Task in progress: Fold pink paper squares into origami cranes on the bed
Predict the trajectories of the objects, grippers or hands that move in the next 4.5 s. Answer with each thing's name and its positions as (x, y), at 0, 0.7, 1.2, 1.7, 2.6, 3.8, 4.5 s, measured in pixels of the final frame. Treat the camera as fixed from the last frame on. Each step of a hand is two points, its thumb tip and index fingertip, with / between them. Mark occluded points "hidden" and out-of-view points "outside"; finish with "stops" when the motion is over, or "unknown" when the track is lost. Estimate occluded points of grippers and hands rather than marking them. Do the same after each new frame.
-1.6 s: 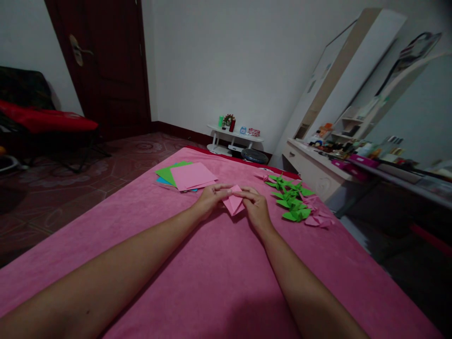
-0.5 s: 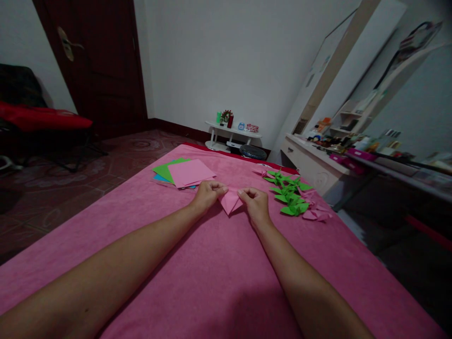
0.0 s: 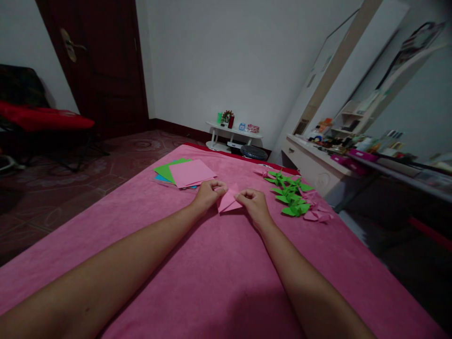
partly folded pink origami paper: (230, 201) (239, 187) (232, 194) stops
left hand: (230, 190)/(228, 189) (232, 193)/(226, 187) (225, 186)/(220, 178) (222, 177)/(222, 176) (234, 194)/(233, 190) (234, 198)/(230, 190) (233, 194)/(225, 192)
right hand: (236, 195)/(239, 200) (247, 188)/(249, 195) (237, 193)/(236, 198) (240, 193)/(242, 199) (243, 188)/(240, 198) (242, 190)/(237, 195) (237, 193)/(240, 202)

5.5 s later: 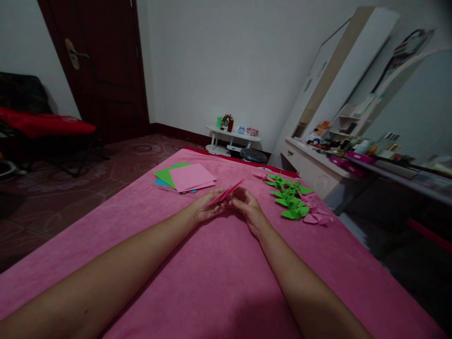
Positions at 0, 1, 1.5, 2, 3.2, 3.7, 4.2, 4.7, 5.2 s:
partly folded pink origami paper: (226, 194) (233, 191) (235, 191) (227, 227) stops
left hand: (228, 193)/(232, 190) (230, 198)/(227, 193) (231, 195)/(230, 197) (223, 222)/(223, 225) (216, 231)/(219, 231) (216, 226)/(219, 231) (212, 229)/(215, 234) (206, 227)/(214, 228) (205, 229)/(216, 231)
right hand: (233, 199)/(233, 190) (268, 177)/(263, 182) unknown

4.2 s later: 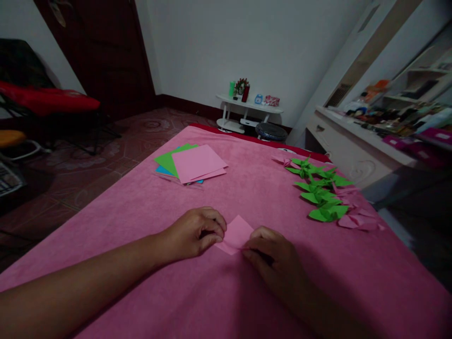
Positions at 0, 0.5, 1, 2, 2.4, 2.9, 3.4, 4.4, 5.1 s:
left hand: (220, 238)/(224, 244) (213, 235)/(223, 238) (211, 240)/(225, 242) (208, 239)/(229, 242) (210, 241)/(230, 241) (212, 244)/(227, 241) (236, 244)/(240, 238) (237, 241)/(235, 248) (236, 239)/(233, 243)
right hand: (248, 251)/(246, 256) (246, 250)/(246, 255) (246, 247)/(250, 255) (247, 243)/(254, 255) (247, 243)/(253, 254) (247, 243)/(253, 254) (247, 244)/(253, 255) stops

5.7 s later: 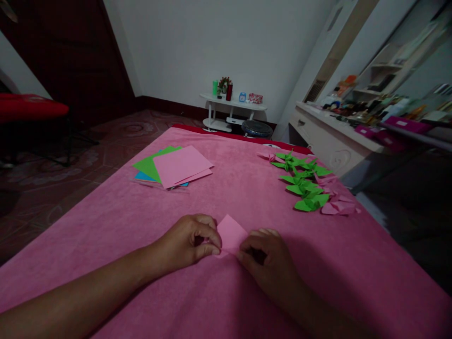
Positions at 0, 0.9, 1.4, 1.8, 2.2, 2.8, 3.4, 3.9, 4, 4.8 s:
partly folded pink origami paper: (230, 234) (229, 236) (228, 236) (228, 235) (226, 237) (223, 236) (225, 206) (221, 213) (221, 214) (221, 223)
left hand: (222, 250)/(223, 250) (220, 241)/(212, 246) (220, 241)/(212, 246) (219, 242)/(208, 243) (210, 239)/(210, 236) (206, 238)/(209, 232) (206, 211)/(207, 188) (209, 212)/(213, 214) (208, 213)/(214, 215) (213, 216)/(209, 223)
right hand: (240, 253)/(244, 259) (242, 247)/(246, 256) (241, 248)/(245, 254) (241, 247)/(247, 255) (242, 247)/(247, 255) (244, 246)/(244, 242) (232, 217)/(232, 215) (221, 224)/(219, 217) (222, 225)/(219, 220) (217, 234)/(216, 233)

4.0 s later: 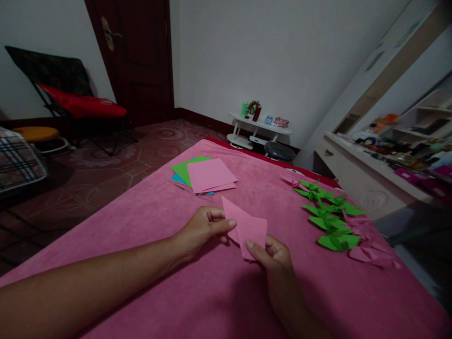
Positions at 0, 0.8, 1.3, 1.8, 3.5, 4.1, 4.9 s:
partly folded pink origami paper: (247, 229) (246, 238) (248, 260) (244, 248) (240, 244) stops
left hand: (237, 225)/(239, 228) (240, 229)/(235, 235) (247, 258)/(226, 257) (236, 232)/(238, 238) (232, 253)/(232, 252) (229, 250)/(226, 257) (225, 250)/(223, 258)
right hand: (247, 240)/(243, 234) (241, 247)/(238, 246) (247, 240)/(245, 240) (256, 236)/(260, 253) (251, 257)/(242, 249) (249, 250)/(246, 251) (251, 247)/(249, 249)

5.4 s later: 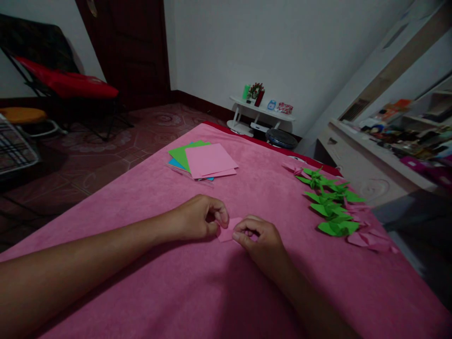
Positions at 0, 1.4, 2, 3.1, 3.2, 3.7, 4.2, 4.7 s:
left hand: (215, 229)/(226, 228) (216, 230)/(223, 220) (215, 229)/(222, 222) (224, 231)/(224, 225) stops
right hand: (237, 233)/(235, 237) (233, 231)/(234, 234) (233, 232)/(233, 235) (250, 223)/(247, 225) (254, 226)/(253, 229) (250, 233)/(247, 234) (252, 233)/(244, 232) (250, 238)/(240, 245)

